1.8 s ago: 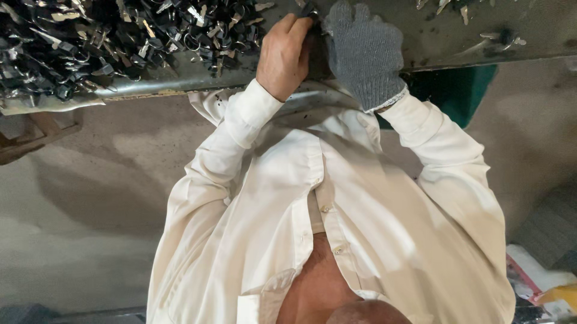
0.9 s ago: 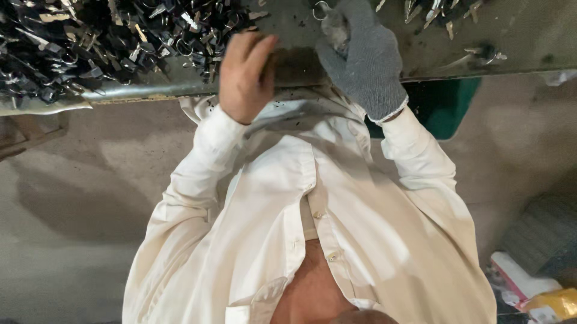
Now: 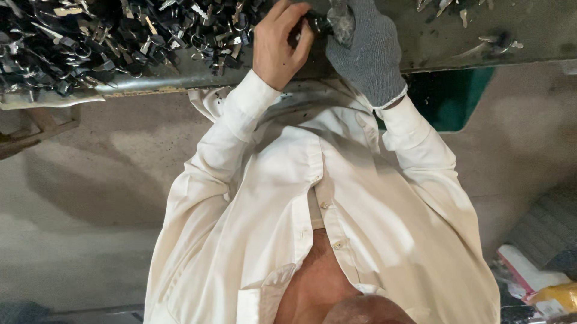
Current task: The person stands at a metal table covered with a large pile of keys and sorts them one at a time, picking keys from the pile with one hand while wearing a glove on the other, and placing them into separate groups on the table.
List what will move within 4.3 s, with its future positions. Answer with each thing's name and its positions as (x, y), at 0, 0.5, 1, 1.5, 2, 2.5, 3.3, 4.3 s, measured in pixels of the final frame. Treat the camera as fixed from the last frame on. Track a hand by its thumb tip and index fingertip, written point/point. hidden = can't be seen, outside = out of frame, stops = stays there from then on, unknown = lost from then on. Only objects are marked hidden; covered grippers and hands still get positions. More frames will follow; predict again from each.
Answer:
small knife with gray wrapped handle: (341, 24) (324, 31) (320, 24) (314, 29) (315, 38) (315, 46) (321, 39) (318, 43)
black-headed keys on a ring: (316, 22) (309, 15) (305, 5) (309, 3) (310, 8) (310, 9) (304, 8) (313, 13)
left hand: (304, 23)/(306, 7) (293, 39)/(293, 26) (292, 33)/(291, 14) (293, 32)/(293, 17) (290, 33)/(294, 17) (297, 36)/(297, 15) (291, 35)/(293, 19) (293, 46)/(305, 20)
right hand: (332, 33)/(347, 1) (317, 40)/(333, 21) (312, 36)/(328, 20) (309, 41)/(325, 23) (306, 44)/(320, 24) (315, 47)/(329, 25) (312, 50)/(331, 34) (318, 53)/(328, 30)

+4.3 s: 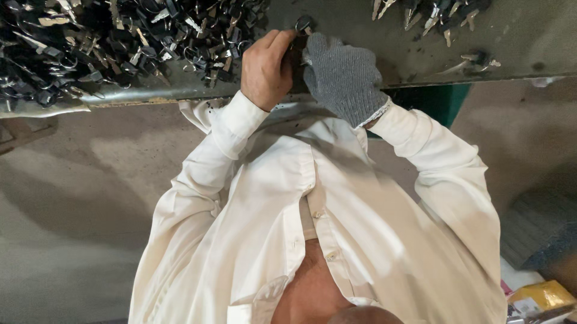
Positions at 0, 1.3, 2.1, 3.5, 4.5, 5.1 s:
small knife with gray wrapped handle: (307, 57) (311, 37) (313, 34) (334, 35) (312, 34) (310, 39)
black-headed keys on a ring: hidden hidden hidden (307, 34) (302, 20) (303, 21)
left hand: (283, 59)/(294, 35) (296, 43)/(292, 32) (298, 44)/(294, 27) (303, 45)/(304, 26) (287, 44)/(289, 28) (286, 41)/(290, 28)
right hand: (307, 66)/(317, 45) (311, 48)/(325, 33) (313, 39)/(328, 20) (316, 52)/(332, 15) (308, 42)/(325, 22) (303, 43)/(320, 26)

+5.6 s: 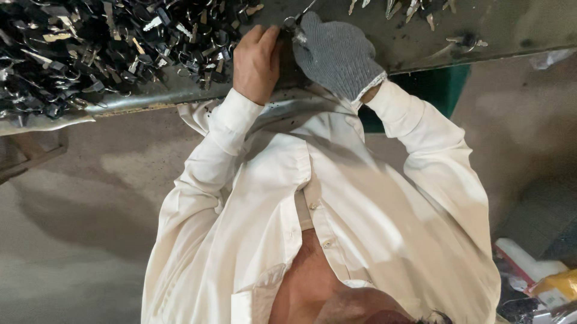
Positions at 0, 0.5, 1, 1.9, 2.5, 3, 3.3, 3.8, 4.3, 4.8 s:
small knife with gray wrapped handle: (300, 37) (300, 50) (295, 54) (300, 40) (320, 24) (297, 39) (300, 37) (296, 38) (300, 38) (294, 44)
left hand: (275, 46)/(277, 29) (274, 46)/(272, 23) (270, 52)/(274, 28) (284, 39)/(287, 13) (283, 40)/(281, 30) (272, 54)/(277, 36) (275, 43)/(274, 30) (273, 43)/(277, 30) (276, 44)/(277, 34) (275, 51)/(279, 22)
right hand: (294, 43)/(307, 24) (295, 49)/(308, 29) (293, 50)/(303, 29) (294, 51)/(305, 35) (309, 36)/(323, 17) (293, 43)/(305, 28) (293, 44)/(308, 32) (291, 45)/(306, 33) (296, 45)/(311, 30) (295, 56)/(300, 34)

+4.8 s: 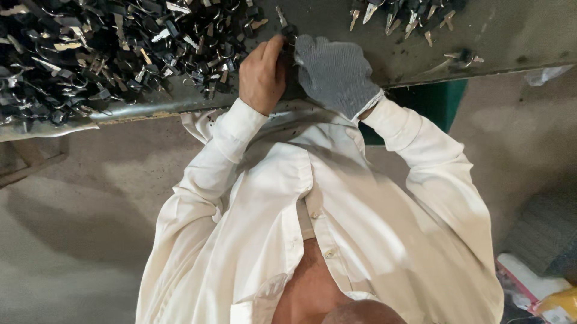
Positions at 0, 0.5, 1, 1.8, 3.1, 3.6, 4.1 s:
small knife with gray wrapped handle: (298, 58) (307, 53) (310, 54) (314, 53) (305, 56) (317, 40) (320, 41)
black-headed keys on a ring: (289, 36) (292, 39) (295, 38) (294, 34) (299, 36) (308, 15) hidden
left hand: (278, 64)/(283, 37) (291, 51)/(288, 28) (288, 50)/(293, 29) (283, 62)/(284, 39) (282, 64)/(283, 52) (257, 37)/(245, 18) (294, 52)/(293, 39)
right hand: (298, 69)/(303, 48) (297, 65)/(310, 47) (300, 62)/(314, 43) (303, 60)/(317, 48) (301, 62)/(316, 47) (315, 49)/(325, 22) (308, 56)/(319, 26)

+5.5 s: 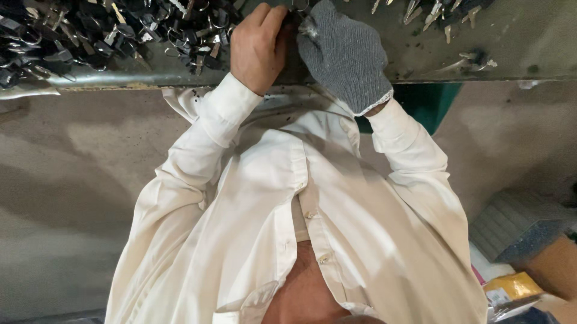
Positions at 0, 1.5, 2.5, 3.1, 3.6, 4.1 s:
small knife with gray wrapped handle: (307, 28) (304, 20) (315, 26) (334, 15) (319, 31) (311, 29)
black-headed keys on a ring: (298, 9) (296, 5) (296, 1) (310, 2) (307, 6) (304, 3)
left hand: (284, 27)/(282, 9) (278, 38)/(285, 18) (286, 30)/(286, 13) (291, 27)/(296, 9) (297, 25)/(288, 13) (288, 31)/(288, 16)
right hand: (302, 35)/(318, 17) (301, 30)/(316, 13) (304, 36)/(322, 20) (317, 31)/(333, 6) (310, 40)/(325, 26) (305, 34)/(320, 22)

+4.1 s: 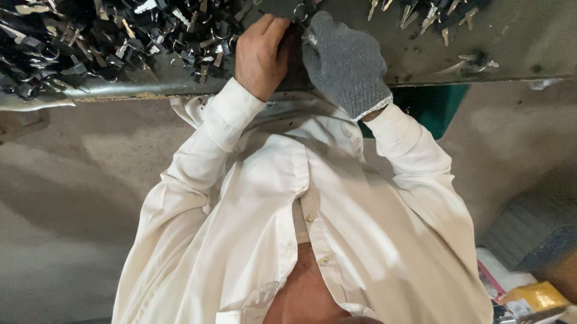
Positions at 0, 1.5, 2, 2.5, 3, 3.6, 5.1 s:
small knife with gray wrapped handle: (309, 37) (343, 6) outside (340, 18) (316, 33) (302, 36) (296, 35)
left hand: (288, 40)/(287, 25) (277, 5)/outside (283, 17)/outside unknown
right hand: (304, 43)/(318, 31) (329, 21)/(349, 0) (353, 9)/outside (317, 36)/outside (312, 44)/(327, 19) (306, 51)/(316, 32) (293, 46)/(303, 13)

